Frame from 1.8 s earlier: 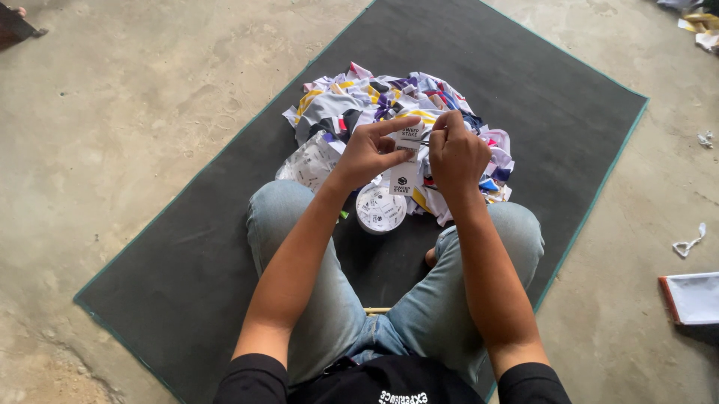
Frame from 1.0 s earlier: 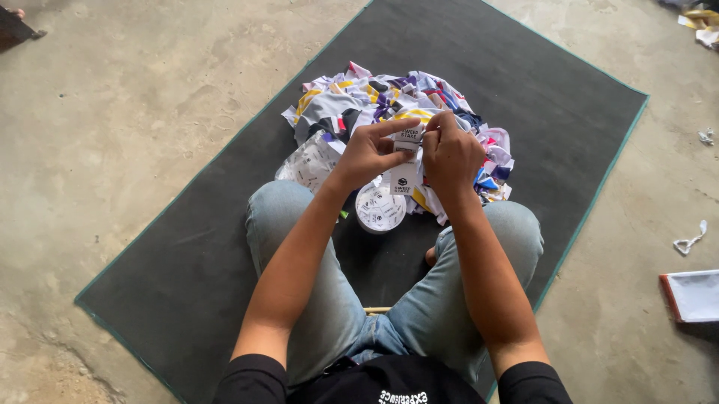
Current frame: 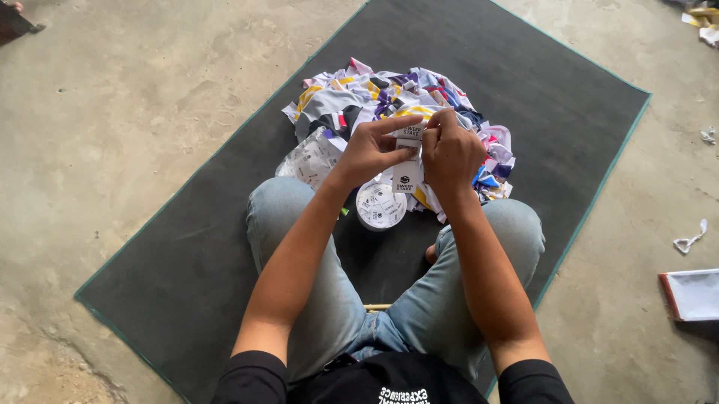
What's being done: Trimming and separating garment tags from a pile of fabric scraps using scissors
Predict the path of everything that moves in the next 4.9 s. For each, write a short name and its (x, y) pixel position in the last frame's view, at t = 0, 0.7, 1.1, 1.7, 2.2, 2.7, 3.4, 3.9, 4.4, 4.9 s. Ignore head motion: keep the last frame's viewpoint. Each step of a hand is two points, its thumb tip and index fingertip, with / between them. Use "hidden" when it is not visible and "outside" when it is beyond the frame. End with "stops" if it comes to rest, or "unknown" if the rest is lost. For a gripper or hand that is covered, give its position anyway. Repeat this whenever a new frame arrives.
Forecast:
black thread snips: (425, 135) (442, 133) (445, 149) (434, 159) (437, 142) (416, 183) (395, 209) (396, 207) (387, 214) (422, 178)
white printed label strip: (408, 151) (406, 148) (412, 142) (407, 144) (396, 134) (383, 124) (396, 128) (384, 127) (386, 134) (401, 150)
left hand: (415, 156)/(420, 117) (412, 152)/(416, 109) (419, 146)/(418, 103) (418, 145)/(412, 106) (400, 130)/(388, 106) (394, 128)/(387, 108) (401, 123)/(405, 110) (389, 121)/(393, 109) (386, 128)/(391, 120) (400, 153)/(404, 130)
right hand: (438, 124)/(435, 128) (455, 127)/(443, 119) (442, 129)/(432, 126) (429, 135)/(412, 140) (435, 124)/(418, 122) (414, 165)/(409, 171) (393, 196)/(392, 203) (392, 211)/(396, 200) (393, 206)/(397, 201) (414, 159)/(411, 140)

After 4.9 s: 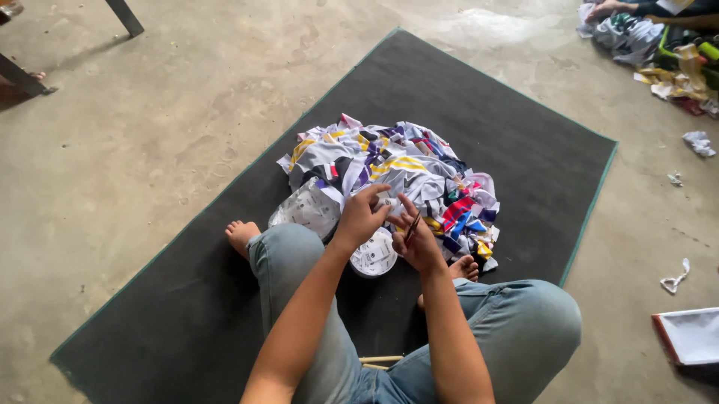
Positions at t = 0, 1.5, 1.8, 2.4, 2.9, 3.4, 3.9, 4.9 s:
black thread snips: (411, 230) (419, 182) (401, 177) (406, 173) (394, 188) (389, 193) (387, 192) (410, 200)
white printed label strip: (390, 204) (399, 180) (387, 184) (388, 177) (376, 191) (371, 193) stops
right hand: (403, 213)/(400, 193) (400, 153)/(387, 157) (386, 149)/(376, 153) (393, 144)/(383, 152) (380, 156)/(377, 169) (374, 166)/(375, 180) (372, 168)/(365, 171) (398, 178)/(385, 171)

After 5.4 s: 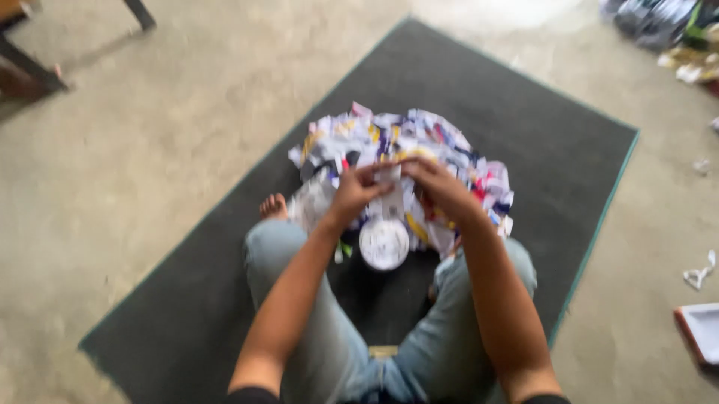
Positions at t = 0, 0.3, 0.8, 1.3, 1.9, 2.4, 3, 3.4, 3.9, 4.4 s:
black thread snips: (424, 198) (417, 198) (414, 200) (411, 208) (412, 202) (416, 207) (416, 203) (415, 201) (411, 187) (426, 170)
white printed label strip: (390, 191) (390, 199) (394, 205) (391, 209) (389, 201) (386, 208) (385, 206) (385, 205) (382, 196) (380, 200)
right hand: (410, 173)/(401, 168) (400, 173)/(392, 174) (398, 176)/(391, 182) (397, 181)/(390, 188) (398, 177)/(391, 182) (397, 172)/(393, 177) (398, 173)/(392, 177) (398, 176)/(392, 176) (406, 169)/(400, 168) (405, 173)/(413, 176)

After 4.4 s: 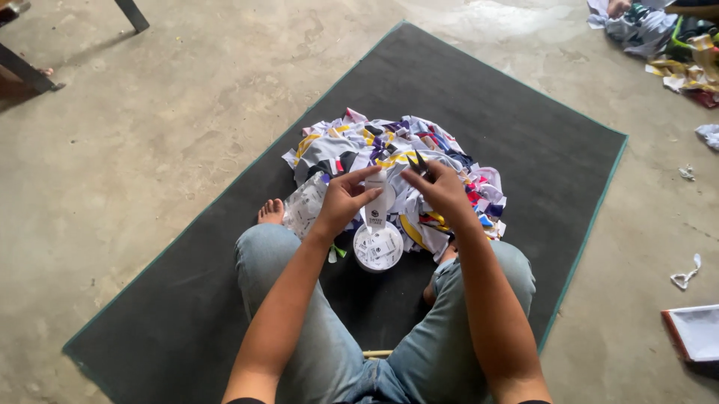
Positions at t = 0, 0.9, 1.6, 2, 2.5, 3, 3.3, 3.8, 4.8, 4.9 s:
black thread snips: (421, 168) (417, 177) (424, 177) (417, 178) (411, 198) (429, 191) (429, 189) (436, 199) (463, 185) (458, 185)
white printed label strip: (375, 199) (385, 203) (383, 200) (395, 211) (392, 205) (388, 205) (390, 206) (380, 203) (369, 208) (363, 195)
left hand: (384, 192)/(381, 164) (392, 198)/(392, 167) (391, 199)/(387, 161) (402, 215)/(400, 168) (388, 201)/(388, 169) (388, 206)/(386, 168) (391, 210)/(389, 169) (382, 214)/(378, 171) (369, 205)/(359, 180) (369, 192)/(356, 166)
right hand: (400, 171)/(408, 175) (394, 186)/(397, 184) (431, 162)/(418, 188) (397, 191)/(408, 199) (393, 210)/(406, 215) (431, 173)/(426, 203) (420, 177)/(427, 190) (434, 175)/(431, 191) (450, 191)/(454, 185) (449, 191)/(449, 185)

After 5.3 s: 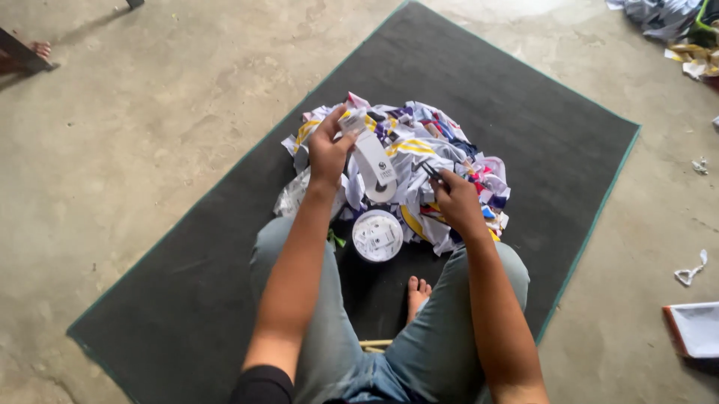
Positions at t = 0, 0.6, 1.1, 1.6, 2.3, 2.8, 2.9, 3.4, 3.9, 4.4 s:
black thread snips: (435, 175) (429, 178) (426, 179) (428, 181) (421, 188) (415, 190) stops
white printed label strip: (372, 154) (394, 185) (397, 189) (399, 193) (395, 202) (398, 197) stops
left hand: (358, 135)/(345, 105) (396, 180)/(398, 146) (399, 185)/(401, 152) (399, 189)/(408, 167) (398, 197)/(406, 165) (400, 201)/(408, 167) stops
right hand: (431, 186)/(430, 183) (408, 182)/(408, 182) (404, 186)/(405, 188) (407, 186)/(410, 187) (418, 193)/(427, 194) (417, 190)/(423, 196) stops

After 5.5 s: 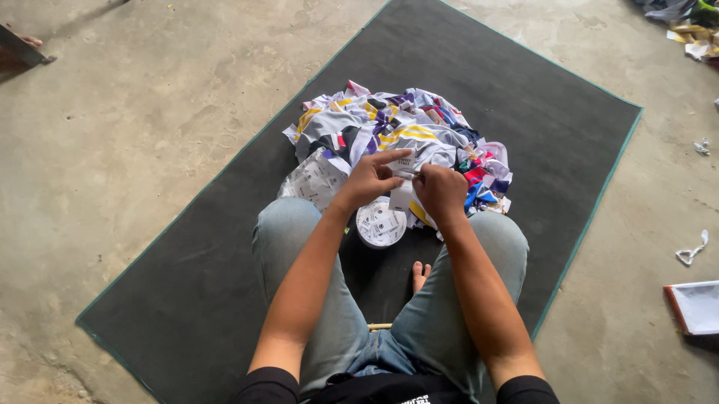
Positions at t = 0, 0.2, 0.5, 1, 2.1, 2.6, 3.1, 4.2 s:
black thread snips: (416, 175) (443, 171) (408, 200) (401, 225) hidden hidden hidden (455, 167)
white printed label strip: (402, 177) (393, 166) (381, 167) (351, 192) (352, 183) (355, 182) (366, 177) (375, 156)
cut white garment tag: hidden (394, 192) (383, 204) (380, 228) hidden hidden hidden hidden
left hand: (403, 183)/(410, 149) (395, 175)/(399, 141) (383, 174)/(379, 143) (352, 188)/(350, 182) (352, 186)/(350, 177) (353, 186)/(352, 177) (372, 176)/(373, 169) (380, 157)/(384, 149)
right hand: (418, 177)/(424, 178) (426, 169)/(423, 177) (385, 196)/(387, 197) (387, 217)/(391, 225) (568, 257)/(564, 257) unknown

